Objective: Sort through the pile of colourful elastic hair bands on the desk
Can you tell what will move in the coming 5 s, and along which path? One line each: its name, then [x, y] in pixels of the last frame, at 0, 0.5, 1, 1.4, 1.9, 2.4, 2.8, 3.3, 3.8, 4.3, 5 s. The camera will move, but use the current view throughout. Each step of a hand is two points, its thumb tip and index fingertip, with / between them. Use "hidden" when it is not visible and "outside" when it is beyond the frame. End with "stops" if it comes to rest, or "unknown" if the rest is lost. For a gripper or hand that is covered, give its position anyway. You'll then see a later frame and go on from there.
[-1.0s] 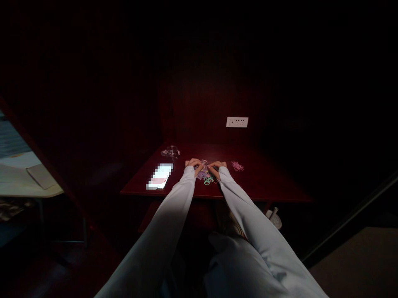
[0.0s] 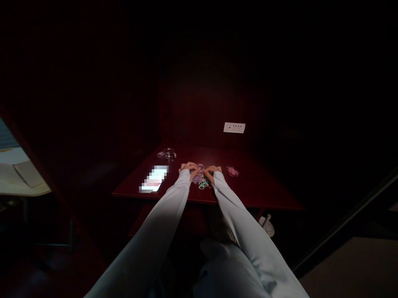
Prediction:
pink hair band: hidden hidden [209, 167] [233, 168] hidden hidden hidden hidden hidden hidden hidden
left hand: [198, 170]/[198, 172] [195, 167]/[196, 171] [198, 170]/[199, 173] [194, 169]/[196, 169] [194, 169]/[195, 169] [192, 166]/[193, 167] [195, 160]/[200, 167] [197, 164]/[199, 166] [194, 164]/[197, 165] [195, 166]/[198, 166] [195, 167]/[199, 167]
right hand: [203, 169]/[203, 175] [210, 167]/[209, 173] [209, 165]/[208, 172] [235, 164]/[234, 169] [243, 166]/[238, 170] [209, 177]/[206, 170] [198, 178]/[195, 168] [202, 171]/[199, 169] [207, 164]/[206, 164] stops

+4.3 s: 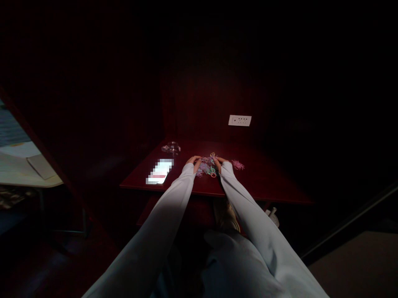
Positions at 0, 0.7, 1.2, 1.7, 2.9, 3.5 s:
left hand: [199, 160]/[202, 160] [200, 161]/[204, 160] [203, 166]/[205, 168] [201, 164]/[202, 166] [200, 162]/[204, 159] [199, 162]/[203, 162]

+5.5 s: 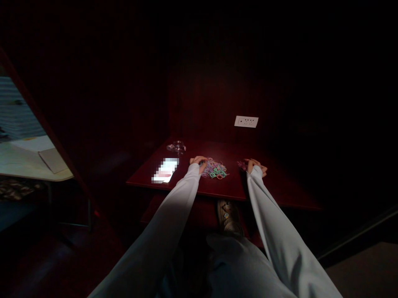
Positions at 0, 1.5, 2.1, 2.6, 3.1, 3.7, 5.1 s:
pile of colourful hair bands: [215, 170] [215, 170] [215, 170] [215, 170] [215, 170] [209, 168] [207, 167]
left hand: [204, 163]/[208, 162] [204, 159]/[207, 162] [204, 159]/[206, 164] [204, 160]/[206, 163] [204, 162]/[206, 163] [200, 153]/[204, 160] [206, 161]/[207, 157]
right hand: [248, 160]/[242, 161] [227, 153]/[208, 157] [222, 153]/[208, 159] [237, 154]/[228, 157] [245, 158]/[234, 158] [211, 171]/[211, 163] [205, 166]/[203, 161]

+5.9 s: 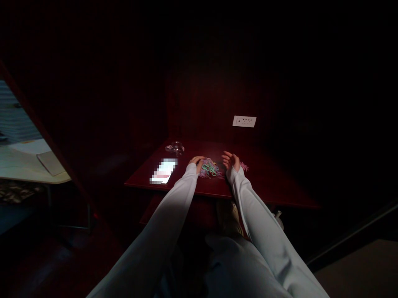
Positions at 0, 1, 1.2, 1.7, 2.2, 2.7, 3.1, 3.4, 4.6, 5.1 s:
left hand: [201, 160]/[206, 159] [208, 169]/[210, 164] [206, 168]/[207, 163] [204, 164]/[205, 157] [198, 165]/[205, 159] [203, 161]/[208, 162] [202, 165]/[205, 160] stops
right hand: [232, 152]/[225, 152] [227, 151]/[217, 161] [226, 150]/[217, 161] [221, 156]/[218, 162] [217, 160]/[214, 163] [219, 159]/[215, 160] [209, 165]/[207, 160] [210, 164]/[209, 163] [216, 153]/[214, 158] [229, 147]/[213, 155]

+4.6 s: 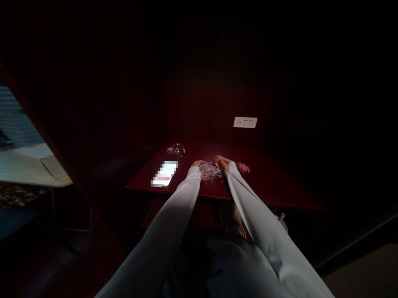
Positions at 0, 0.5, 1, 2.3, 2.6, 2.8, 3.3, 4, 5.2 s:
left hand: [203, 167]/[206, 164] [203, 168]/[206, 164] [203, 168]/[207, 164] [205, 167]/[208, 166] [203, 166]/[206, 164] [203, 163]/[206, 162] [197, 159]/[200, 160] [199, 163]/[202, 162] [201, 167]/[203, 166]
right hand: [217, 154]/[215, 160] [230, 149]/[214, 157] [222, 153]/[217, 160] [219, 154]/[214, 164] [224, 153]/[218, 165] [222, 153]/[219, 166] [213, 162]/[206, 167] [216, 159]/[212, 167] [209, 165]/[209, 168]

